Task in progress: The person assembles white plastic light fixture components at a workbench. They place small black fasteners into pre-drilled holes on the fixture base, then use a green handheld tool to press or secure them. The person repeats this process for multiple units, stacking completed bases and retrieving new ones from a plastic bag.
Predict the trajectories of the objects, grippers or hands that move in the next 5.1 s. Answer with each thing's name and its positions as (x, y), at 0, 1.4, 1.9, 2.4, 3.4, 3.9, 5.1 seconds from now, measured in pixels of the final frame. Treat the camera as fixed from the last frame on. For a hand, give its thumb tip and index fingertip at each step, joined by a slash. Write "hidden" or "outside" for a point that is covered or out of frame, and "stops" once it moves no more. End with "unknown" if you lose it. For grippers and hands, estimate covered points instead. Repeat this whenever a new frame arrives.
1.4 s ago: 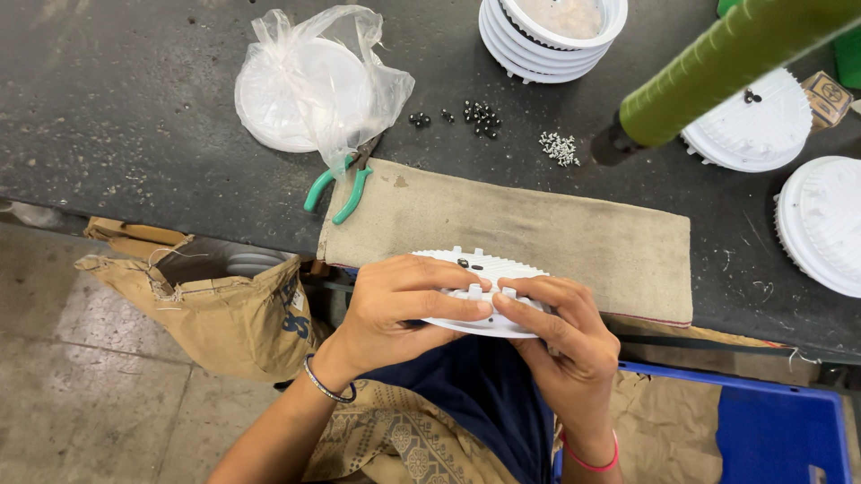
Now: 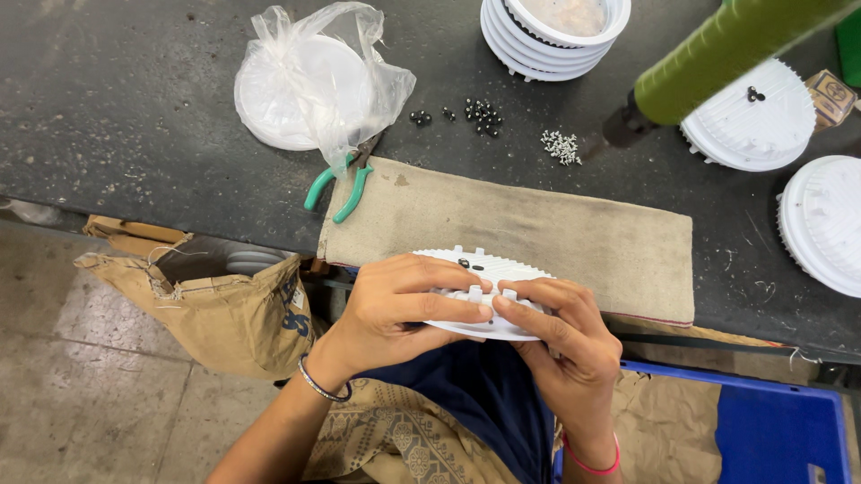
white round light fixture with diffuser: (482, 293) (481, 293) (480, 292) (477, 288) (433, 198) (521, 246) (531, 258)
left hand: (473, 328)/(483, 310) (469, 329)/(484, 316) (468, 325)/(481, 306) (465, 320)/(486, 305) (400, 172)/(390, 149) (491, 263)/(501, 235) (502, 276)/(517, 250)
right hand: (499, 331)/(502, 298) (501, 329)/(502, 297) (503, 330)/(502, 298) (505, 319)/(500, 287) (460, 252)/(521, 195) (593, 228)/(605, 205) (618, 203)/(608, 189)

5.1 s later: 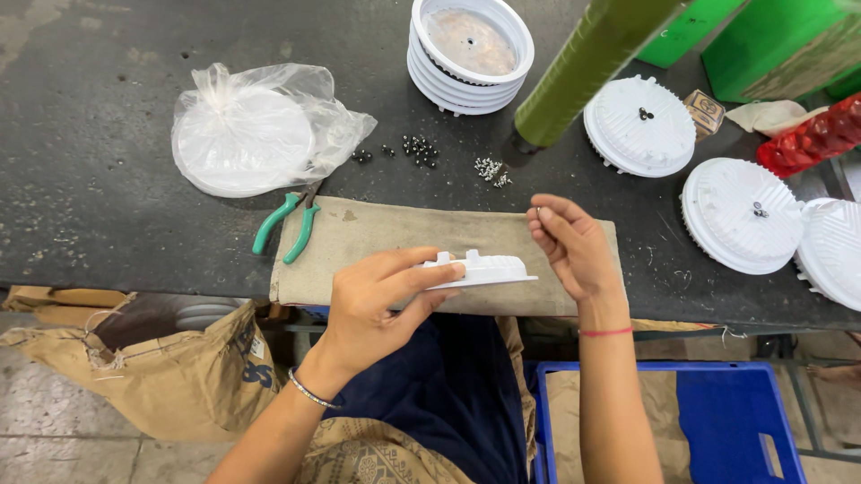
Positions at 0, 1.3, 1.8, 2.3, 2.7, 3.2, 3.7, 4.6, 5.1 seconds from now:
white round light fixture with diffuser: (471, 273) (450, 300) (470, 293) (471, 290) (472, 290) (472, 289) (464, 290) (474, 285) (438, 239)
green electric screwdriver: (585, 67) (585, 67) (585, 67) (657, 48) (736, 249) (713, 230) (704, 226) (717, 86) (573, 16)
left hand: (448, 294)/(456, 267) (458, 321)/(446, 278) (456, 312)/(457, 275) (451, 313)/(474, 268) (453, 312)/(474, 280) (452, 311)/(474, 281) (451, 311)/(465, 268) (449, 310)/(462, 274) (382, 251)/(341, 208)
right hand: (549, 216)/(539, 204) (501, 314)/(476, 298) (536, 259)/(527, 233) (588, 42)/(588, 56) (702, 213)/(653, 257) (662, 203)/(629, 244) (649, 204)/(617, 251) (594, 130)/(594, 137) (449, 296)/(461, 262)

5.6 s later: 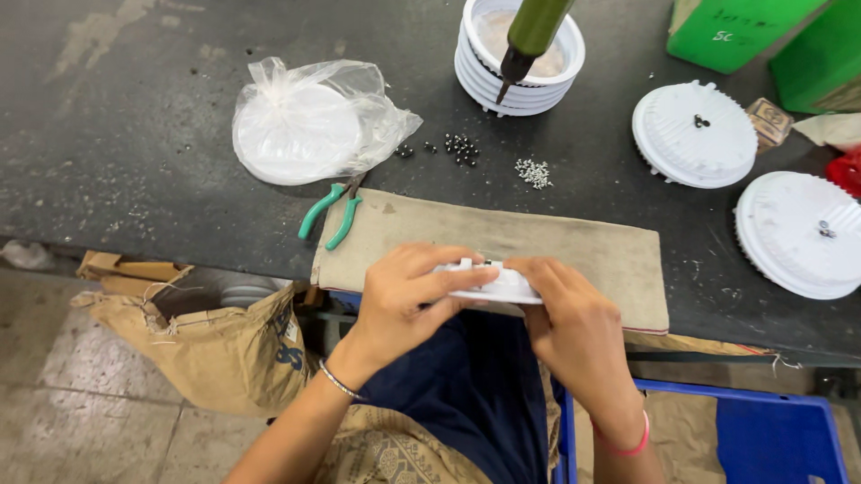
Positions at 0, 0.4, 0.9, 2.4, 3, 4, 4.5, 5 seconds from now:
white round light fixture with diffuser: (484, 284) (486, 298) (506, 294) (492, 300) (488, 300) (499, 277) (514, 284) (513, 286)
green electric screwdriver: (535, 27) (535, 27) (535, 27) (535, 27) (535, 27) outside (725, 265) (729, 238)
left hand: (474, 299)/(490, 271) (460, 313)/(483, 292) (479, 315)/(500, 290) (483, 317)/(493, 274) (486, 315)/(493, 272) (490, 292)/(491, 250) (487, 298)/(503, 273) (493, 300)/(515, 270)
right hand: (534, 299)/(510, 263) (528, 314)/(510, 278) (748, 242)/(763, 230) (536, 324)/(518, 306) (530, 322)/(511, 306) outside (800, 210)/(734, 252) (731, 200)/(696, 255)

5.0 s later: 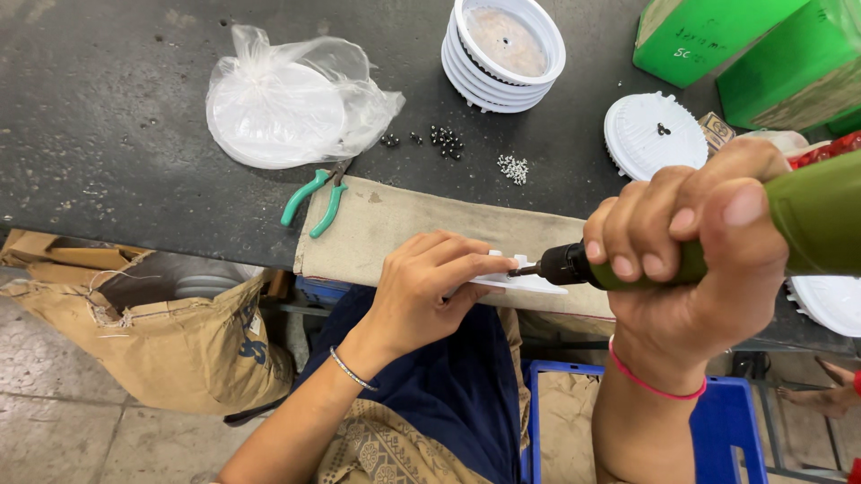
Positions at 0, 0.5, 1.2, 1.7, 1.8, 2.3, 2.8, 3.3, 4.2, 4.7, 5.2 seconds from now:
white round light fixture with diffuser: (509, 276) (510, 274) (509, 269) (497, 291) (498, 285) (508, 260) (636, 267) (780, 215) (767, 216) stops
green electric screwdriver: (753, 231) (760, 229) (812, 220) (791, 108) (751, 103) (678, 31) stops
white ribbed fixture base: (510, 38) (510, 38) (510, 38) (510, 38) (510, 38) (510, 38) (510, 38) (510, 38) (510, 38) (510, 38) (507, 20)
left hand: (487, 289)/(512, 260) (486, 287)/(511, 261) (497, 282)/(512, 231) (459, 298)/(484, 265) (461, 293)/(476, 260) (453, 244)/(460, 224) (451, 252)/(441, 209) (438, 240)/(442, 216) (440, 233)/(435, 202) (466, 82)/(462, 5) (488, 67)/(487, 40)
right hand: (734, 200)/(692, 248) (727, 196)/(687, 241) (665, 199)/(659, 242) (640, 108)/(642, 118) (631, 137)/(631, 112) (577, 333)/(553, 289) (654, 316)/(640, 298) (784, 245)/(774, 237) (670, 238)/(681, 228) (596, 219)/(598, 210) (593, 215)/(593, 210)

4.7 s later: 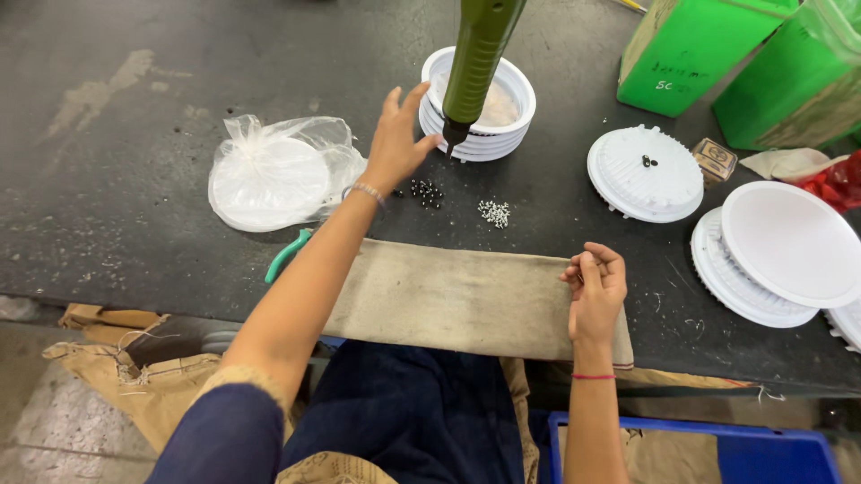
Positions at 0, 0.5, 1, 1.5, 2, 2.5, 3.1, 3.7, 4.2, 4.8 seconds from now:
white ribbed fixture base: (480, 90) (472, 79) (392, 142) (405, 289) (442, 365) (463, 329) (451, 296) stops
left hand: (442, 137)/(427, 73) (460, 122)/(453, 99) (359, 196)/(354, 179) (351, 326)/(342, 307) (371, 323)/(364, 350) (380, 328)/(401, 317) (390, 300)/(387, 258) (310, 200)/(306, 175) (320, 151)/(310, 152) (317, 170)/(309, 164)
right hand: (588, 257)/(589, 248) (584, 253)/(584, 248) (584, 254)/(585, 250) (522, 293)/(532, 260) (509, 360)/(508, 327) (529, 307)/(519, 294) (513, 345)/(527, 336) (573, 255)/(578, 254) (564, 261)/(567, 261) (562, 261)/(566, 261)

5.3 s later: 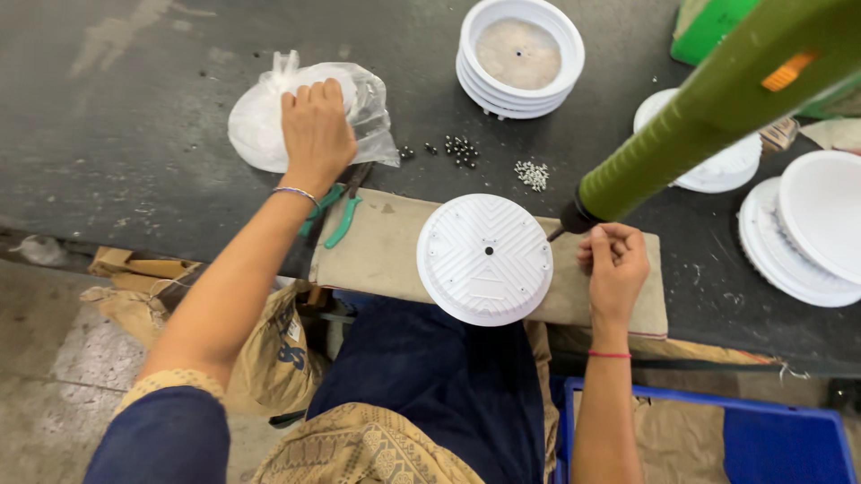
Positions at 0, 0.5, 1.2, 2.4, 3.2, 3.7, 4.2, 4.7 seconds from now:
green electric screwdriver: (720, 101) (720, 101) (720, 101) (720, 101) (720, 101) (720, 101) (728, 190) (669, 175)
translucent white diffuser disc: (299, 110) (305, 81) (333, 107) (454, 333) (303, 134) (321, 137) stops
left hand: (337, 117)/(337, 98) (304, 52)/(291, 41) (275, 124)/(252, 104) (386, 316)/(387, 299) (317, 165)/(326, 153) (435, 137)/(443, 133) (449, 136)/(455, 139) (453, 138)/(453, 140)
right hand: (599, 231)/(602, 231) (600, 230)/(602, 230) (601, 226)/(603, 225) (514, 367)/(513, 352) (514, 359)/(512, 335) (582, 126)/(678, 67) (700, 91)/(715, 104) (558, 154)/(561, 180)

